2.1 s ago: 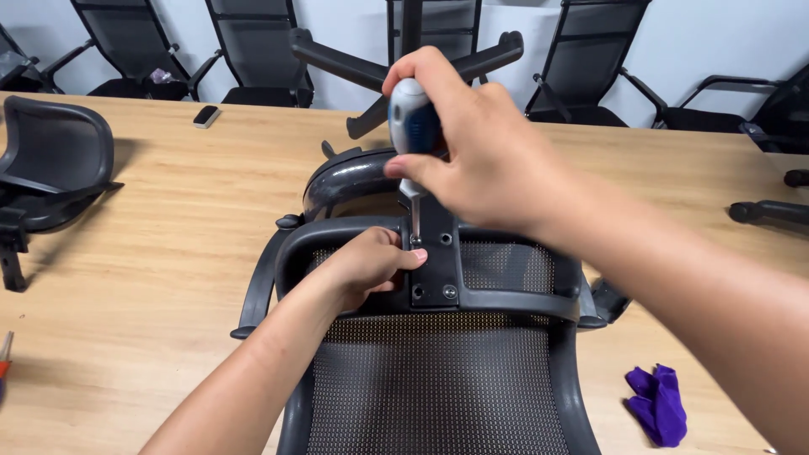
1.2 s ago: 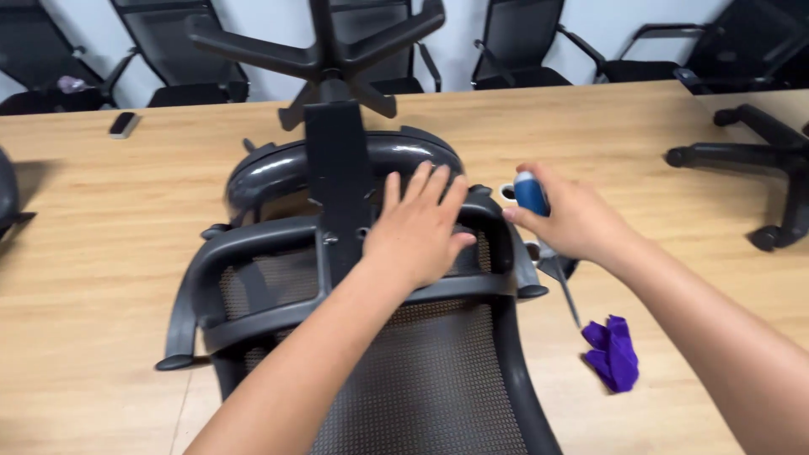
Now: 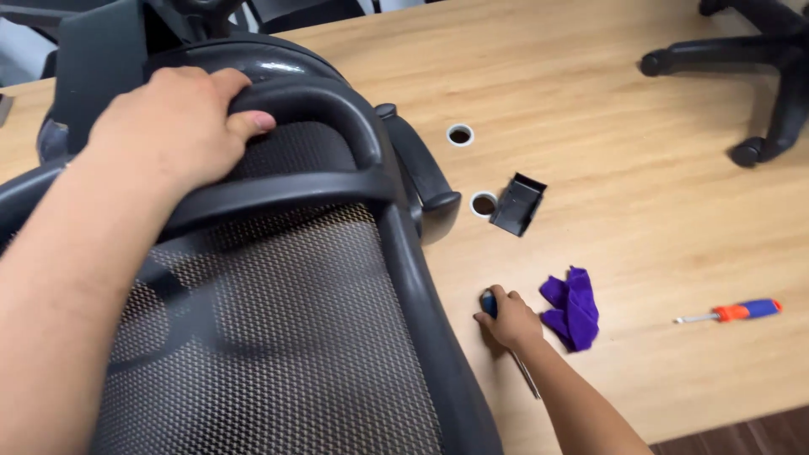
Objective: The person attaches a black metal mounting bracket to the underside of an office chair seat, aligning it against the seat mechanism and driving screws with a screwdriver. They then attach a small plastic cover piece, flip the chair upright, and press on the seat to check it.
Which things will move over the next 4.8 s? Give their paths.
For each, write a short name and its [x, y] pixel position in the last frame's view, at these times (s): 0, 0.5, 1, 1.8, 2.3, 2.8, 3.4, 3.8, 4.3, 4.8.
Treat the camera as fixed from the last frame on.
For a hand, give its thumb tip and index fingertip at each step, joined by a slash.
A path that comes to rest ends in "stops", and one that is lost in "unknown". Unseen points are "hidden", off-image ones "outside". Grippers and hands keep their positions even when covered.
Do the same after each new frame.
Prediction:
blue and white screwdriver: [503, 331] [492, 310] stops
black plastic cover: [518, 205] [506, 200] [476, 222] [532, 216] [532, 216] [532, 216] hidden hidden hidden hidden
purple cloth: [573, 308] [573, 308] [573, 308] [605, 268] [359, 386] stops
small black screw: hidden hidden hidden [551, 252] [538, 256] [513, 153] [115, 187] [127, 186] [129, 186] [107, 187]
left hand: [270, 120]/[236, 90] [272, 137]/[242, 109] [296, 149]/[266, 117] [248, 130]/[222, 107] [146, 161]/[148, 137] [101, 188]/[45, 179] [119, 215]/[102, 158] stops
right hand: [477, 312]/[491, 288] [480, 228]/[494, 222] [491, 239]/[485, 235] [635, 247]/[629, 237] [541, 268]/[539, 253] [513, 156]/[516, 152] [116, 183]/[92, 166] [143, 187]/[95, 178] [115, 196]/[123, 177] [93, 198]/[101, 177]

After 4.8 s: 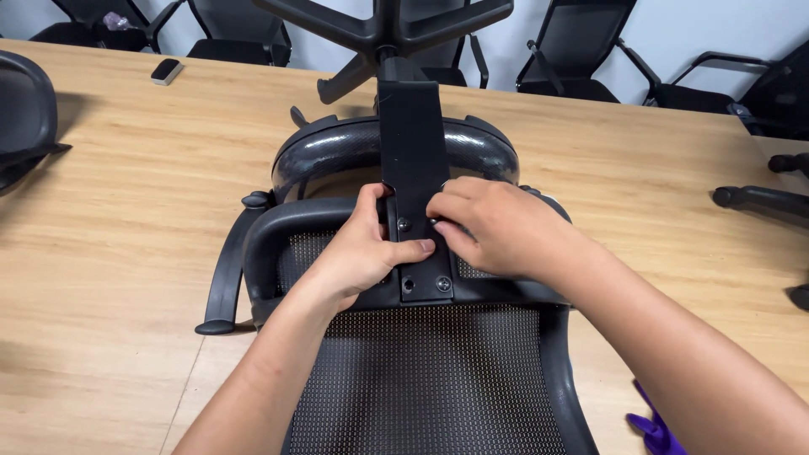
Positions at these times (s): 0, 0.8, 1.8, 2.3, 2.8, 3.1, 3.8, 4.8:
right hand: [438, 232]/[440, 216] [420, 229]/[451, 220] [421, 226]/[449, 218] [424, 228]/[448, 216] [427, 232]/[455, 229] [424, 226]/[446, 217] [425, 226]/[450, 222] [484, 212]/[499, 221]

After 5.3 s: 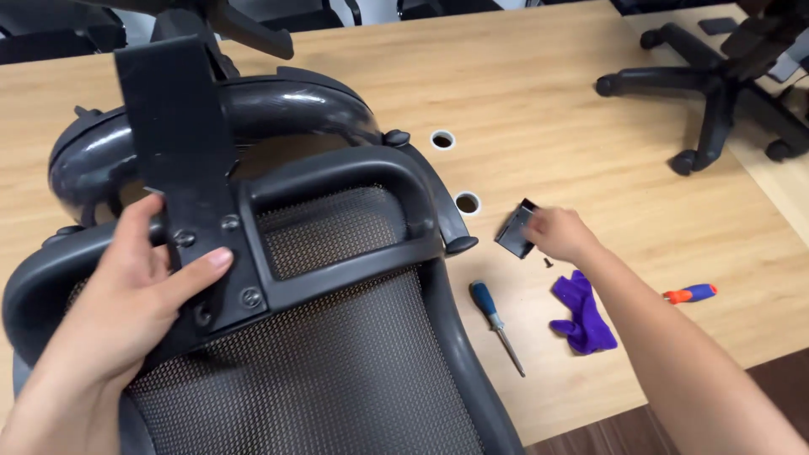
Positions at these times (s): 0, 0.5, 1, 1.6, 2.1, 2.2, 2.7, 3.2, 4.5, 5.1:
small black screw: [547, 263] [516, 234] [446, 170] [326, 238] [159, 333] [163, 331] [164, 328] hidden hidden hidden
left hand: [222, 255]/[179, 198] [220, 253]/[166, 195] [208, 276]/[180, 187] [194, 278]/[169, 190] [199, 274]/[173, 189] [198, 274]/[172, 190] [197, 275]/[171, 189] stops
right hand: [524, 233]/[533, 236] [540, 278]/[538, 274] [461, 186]/[454, 173] [176, 343]/[148, 333] [179, 341]/[167, 325] [182, 332]/[167, 317] [176, 336]/[164, 317] [179, 347]/[213, 294] [160, 364]/[188, 310] [164, 360]/[205, 306]

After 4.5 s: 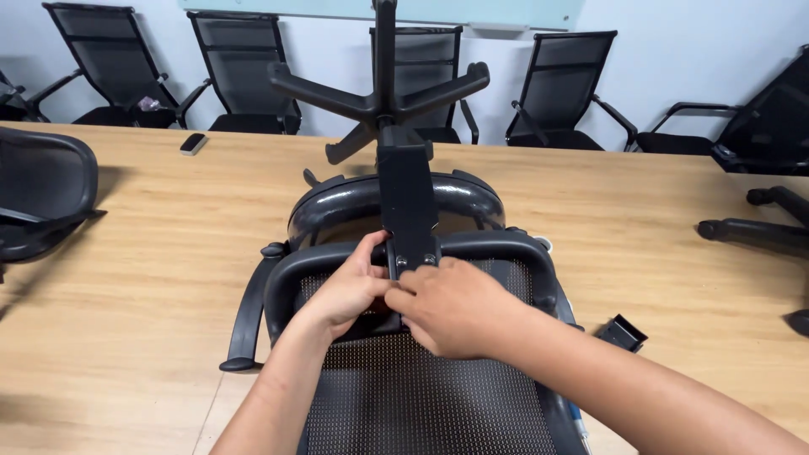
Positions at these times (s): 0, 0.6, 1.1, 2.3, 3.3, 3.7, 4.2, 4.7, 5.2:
blue and white screwdriver: [579, 422] [579, 422] [579, 422] [579, 422] [579, 422] [579, 422] [614, 383] [649, 343] [485, 194]
left hand: [396, 286]/[391, 232] [400, 286]/[389, 232] [403, 284]/[388, 231] [401, 287]/[389, 233] [407, 304]/[383, 231] [408, 309]/[382, 231] [405, 315]/[385, 232] [399, 299]/[385, 238] [412, 290]/[387, 233]
right hand: [394, 331]/[408, 303] [394, 330]/[415, 305] [394, 327]/[429, 307] [395, 320]/[416, 306] [487, 275]/[509, 282] [561, 275]/[565, 283] [556, 398]/[555, 389] [665, 306]/[662, 316] [523, 173]/[560, 116]

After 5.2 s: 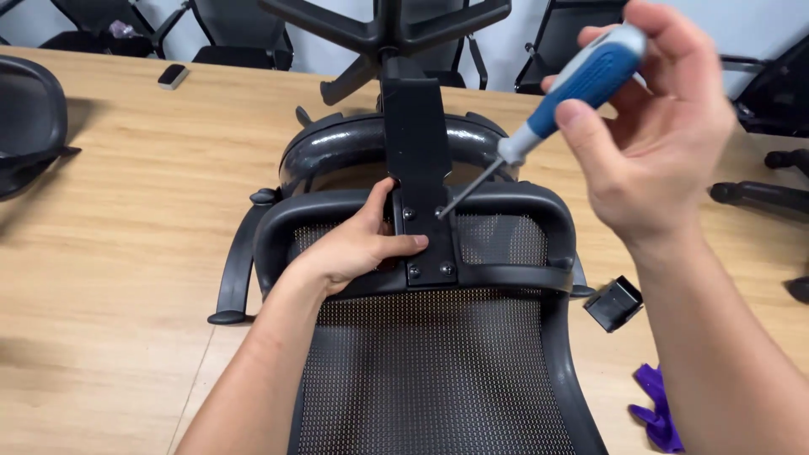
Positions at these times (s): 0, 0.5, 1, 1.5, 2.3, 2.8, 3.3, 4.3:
blue and white screwdriver: [550, 120] [539, 95] [514, 94] [498, 91] [506, 125] [466, 191] [460, 196] [405, 211]
right hand: [574, 105]/[636, 28] [536, 104]/[585, 7] [505, 115]/[521, 10] [484, 119]/[486, 17] [471, 155]/[497, 65] [459, 205]/[463, 112] [457, 215]/[448, 127] [432, 228]/[383, 140]

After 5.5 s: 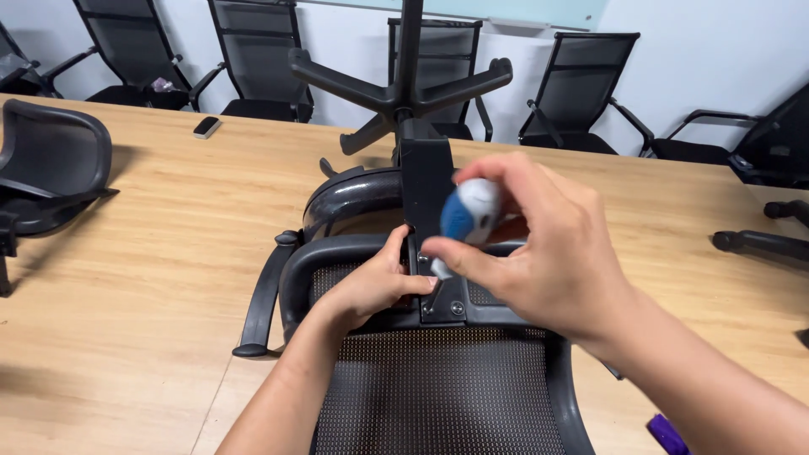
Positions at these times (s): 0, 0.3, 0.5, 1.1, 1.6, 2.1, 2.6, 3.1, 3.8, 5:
blue and white screwdriver: [463, 230] [458, 258] [457, 239] [598, 219] [601, 401] [599, 420] [605, 434] stops
black plastic cover: [614, 370] [614, 370] [614, 370] [614, 370] [614, 370] [614, 370] [614, 370] [609, 351] [626, 245] [447, 281]
left hand: [431, 285]/[408, 225] [432, 284]/[406, 226] [431, 284]/[409, 226] [430, 285]/[405, 227] [427, 285]/[397, 224] [419, 283]/[398, 227] [416, 282]/[405, 228] [419, 282]/[404, 230] [404, 279]/[396, 233] [433, 282]/[401, 275]
right hand: [437, 252]/[452, 186] [453, 281]/[434, 213] [441, 273]/[442, 206] [555, 245]/[614, 158] [577, 380]/[590, 355] [581, 396]/[591, 376] [587, 385]/[595, 366] [602, 364]/[611, 366] [635, 249]/[632, 235] [455, 284]/[459, 252]

